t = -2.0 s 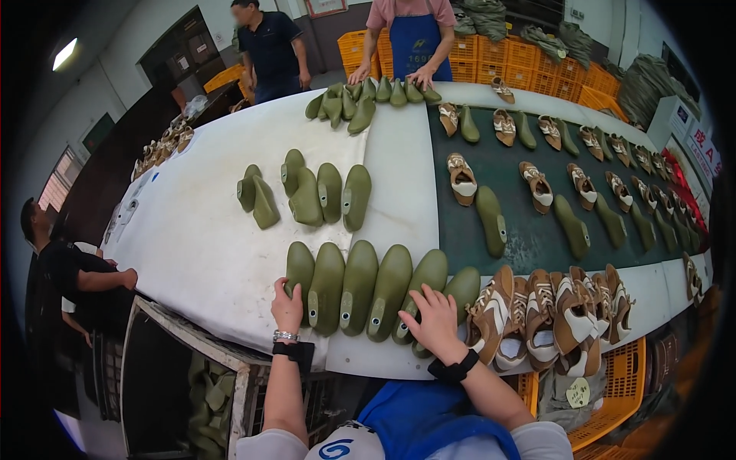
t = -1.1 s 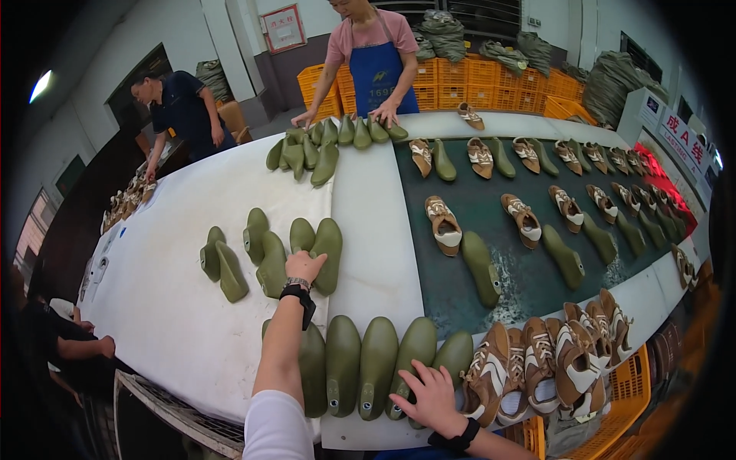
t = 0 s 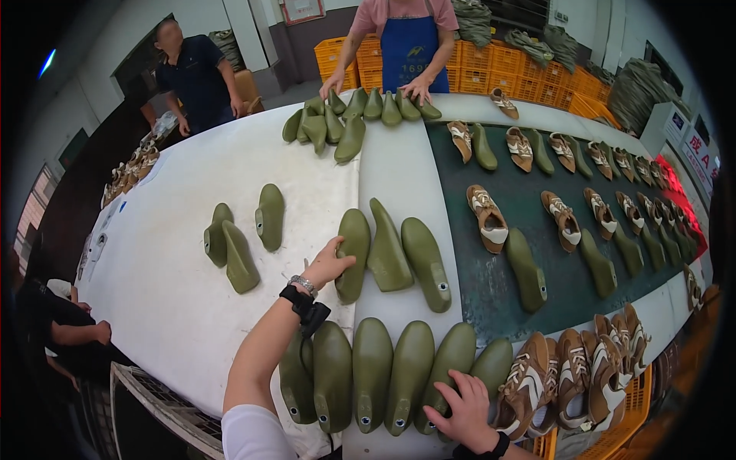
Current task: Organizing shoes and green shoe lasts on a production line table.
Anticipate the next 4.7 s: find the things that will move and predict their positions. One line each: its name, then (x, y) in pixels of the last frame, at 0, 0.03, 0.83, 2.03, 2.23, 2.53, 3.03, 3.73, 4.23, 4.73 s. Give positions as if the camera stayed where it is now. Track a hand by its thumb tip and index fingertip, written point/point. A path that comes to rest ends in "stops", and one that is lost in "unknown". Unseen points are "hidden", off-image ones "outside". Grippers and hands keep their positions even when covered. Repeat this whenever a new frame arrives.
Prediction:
green shoe last: (217, 233) (217, 233) (217, 233) (217, 238) (241, 248) (275, 267) (274, 275) stops
green shoe last: (239, 259) (239, 259) (236, 257) (298, 260) stops
green shoe last: (388, 248) (388, 248) (388, 248) (388, 248) (388, 248) (388, 248) (388, 248) (388, 248) (398, 241) (407, 235)
left hand: (344, 257)/(333, 236) (344, 254)/(332, 235) (249, 242)/(235, 235) (213, 250)/(207, 254) (238, 266)/(230, 268) (282, 293)/(273, 294) (440, 424)/(442, 388) (457, 408)/(459, 383) (465, 416)/(464, 393) (474, 416)/(471, 390)
right hand: (426, 411)/(440, 387) (425, 410)/(439, 387) (428, 404)/(435, 383) (420, 401)/(424, 383) (422, 392)/(424, 379) (413, 381)/(416, 371) (422, 383)/(423, 372) (448, 336)/(442, 319) (385, 283)/(384, 251) (407, 261)/(408, 229)

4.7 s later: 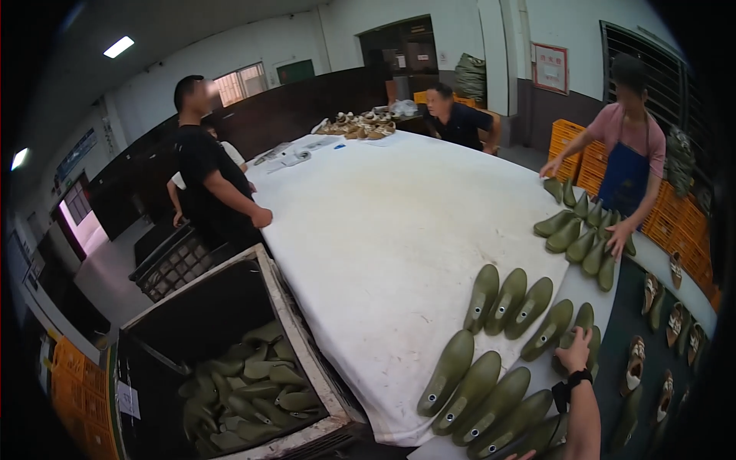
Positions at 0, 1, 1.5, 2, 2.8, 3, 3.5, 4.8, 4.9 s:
green shoe last: (592, 348) (599, 367) (595, 400) (619, 435) stops
right hand: (559, 353)/(575, 330) (591, 390)/(605, 370) (586, 413)/(597, 401) (624, 446)/(637, 433) outside outside outside outside outside

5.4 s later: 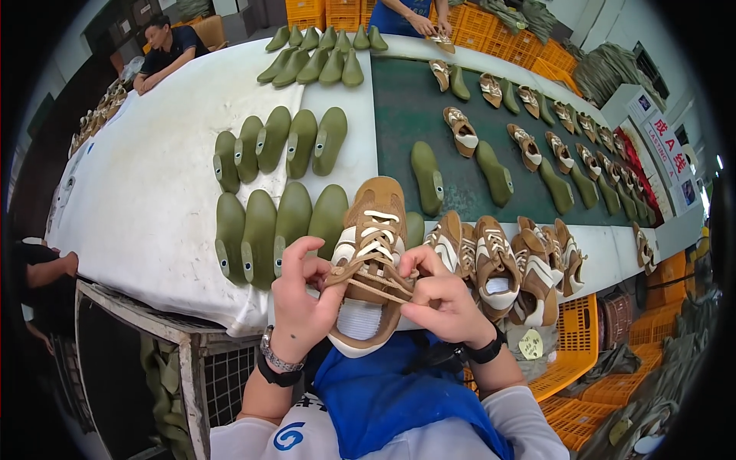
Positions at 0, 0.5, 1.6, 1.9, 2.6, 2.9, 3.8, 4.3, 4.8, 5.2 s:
brown and white sneaker: (370, 262) (378, 245) (370, 271) (369, 218) (408, 120) (426, 130) stops
brown and white sneaker: (534, 276) (534, 276) (534, 276) (534, 276) (534, 276) (534, 276) (532, 256) (504, 229) (422, 236) (410, 237)
left hand: (339, 278)/(318, 244) (353, 283)/(369, 264) (354, 268)/(341, 231) (357, 260)/(343, 224) (368, 291)/(359, 263) (363, 281)/(355, 254) (339, 268)/(337, 247) (407, 286)/(388, 227) (392, 271)/(393, 230) (392, 284)/(410, 264)
right hand: (400, 315)/(422, 316) (396, 288)/(407, 255) (406, 273)/(412, 243) (396, 306)/(397, 280) (404, 162)/(405, 151) (446, 177)/(447, 175) (520, 299)/(537, 266) (519, 286)/(533, 245) (430, 283)/(457, 243) (423, 285)/(440, 260)

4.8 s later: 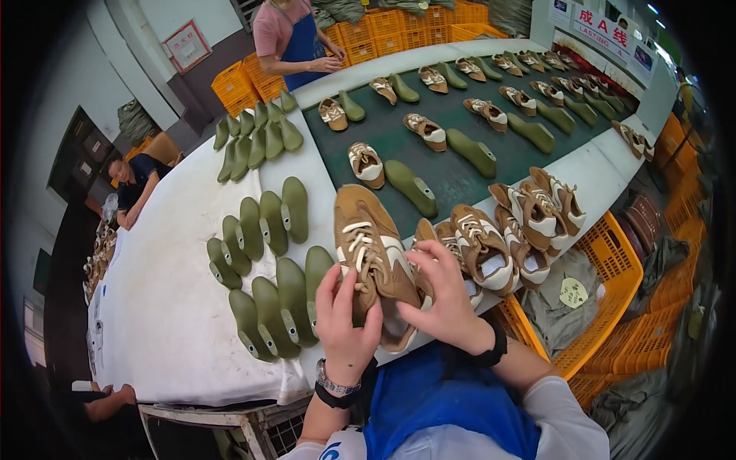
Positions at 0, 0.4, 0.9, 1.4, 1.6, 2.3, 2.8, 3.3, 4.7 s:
brown and white sneaker: (374, 262) (363, 268) (365, 270) (374, 275) (376, 278) (394, 289) (372, 277) (357, 279) (347, 274)
left hand: (369, 301)/(348, 268) (372, 312)/(374, 290) (364, 318)/(374, 292) (366, 325)/(371, 311) (353, 323)/(344, 300) (369, 328)/(366, 312) (355, 321)/(348, 308) (334, 329)/(326, 318) (337, 319)/(326, 305)
right hand: (408, 296)/(409, 253) (400, 301)/(399, 276) (403, 297)/(405, 279) (414, 298)/(417, 278) (403, 325)/(399, 300) (393, 287)/(395, 282) (396, 324)/(387, 288) (390, 290)/(381, 277) (378, 318)/(371, 297)

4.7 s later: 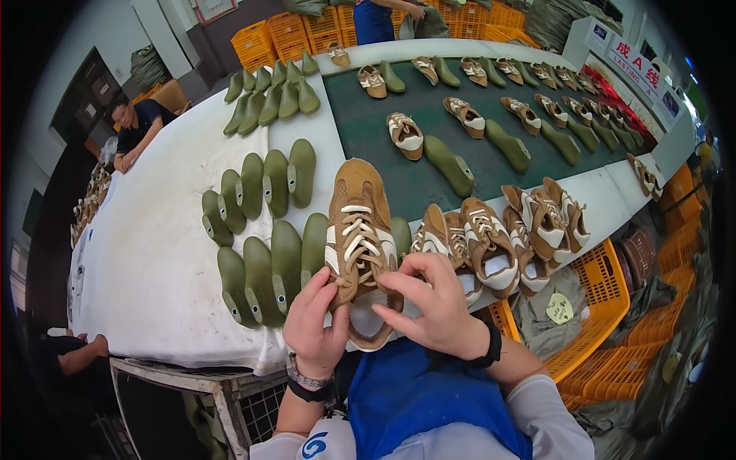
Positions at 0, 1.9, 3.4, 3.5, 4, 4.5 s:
brown and white sneaker: (361, 251) (498, 243) (374, 292) (362, 289) (366, 297) (372, 279)
left hand: (339, 297)/(331, 281) (380, 302)/(358, 272) (349, 281)/(349, 253) (348, 280)/(346, 252) (352, 287)/(342, 262) (348, 284)/(333, 266)
right hand: (385, 303)/(384, 279) (492, 288)/(500, 275) (382, 352)/(380, 337) (371, 356)/(370, 343) (362, 312)/(370, 300) (391, 296)/(390, 293)

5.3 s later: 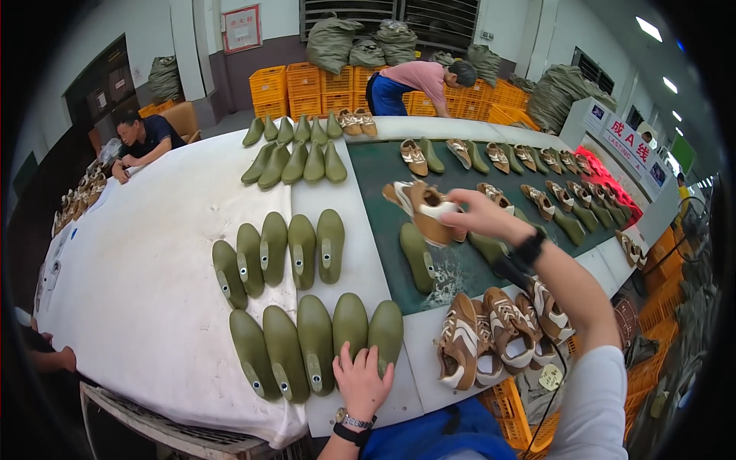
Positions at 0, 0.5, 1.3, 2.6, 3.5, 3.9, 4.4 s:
brown and white sneaker: (425, 212) (377, 211) (393, 209) stops
left hand: (388, 365)/(374, 348) (390, 376)/(375, 357) (375, 360)/(361, 346) (386, 364)/(371, 350) (281, 367)/(260, 360) (278, 372)/(261, 371) (348, 377)/(329, 356)
right hand: (443, 221)/(445, 214) (390, 230)/(385, 213) (436, 443)/(416, 435) (451, 391)/(453, 377) (367, 398)/(360, 363) (342, 395)/(333, 362) (386, 403)/(379, 373)

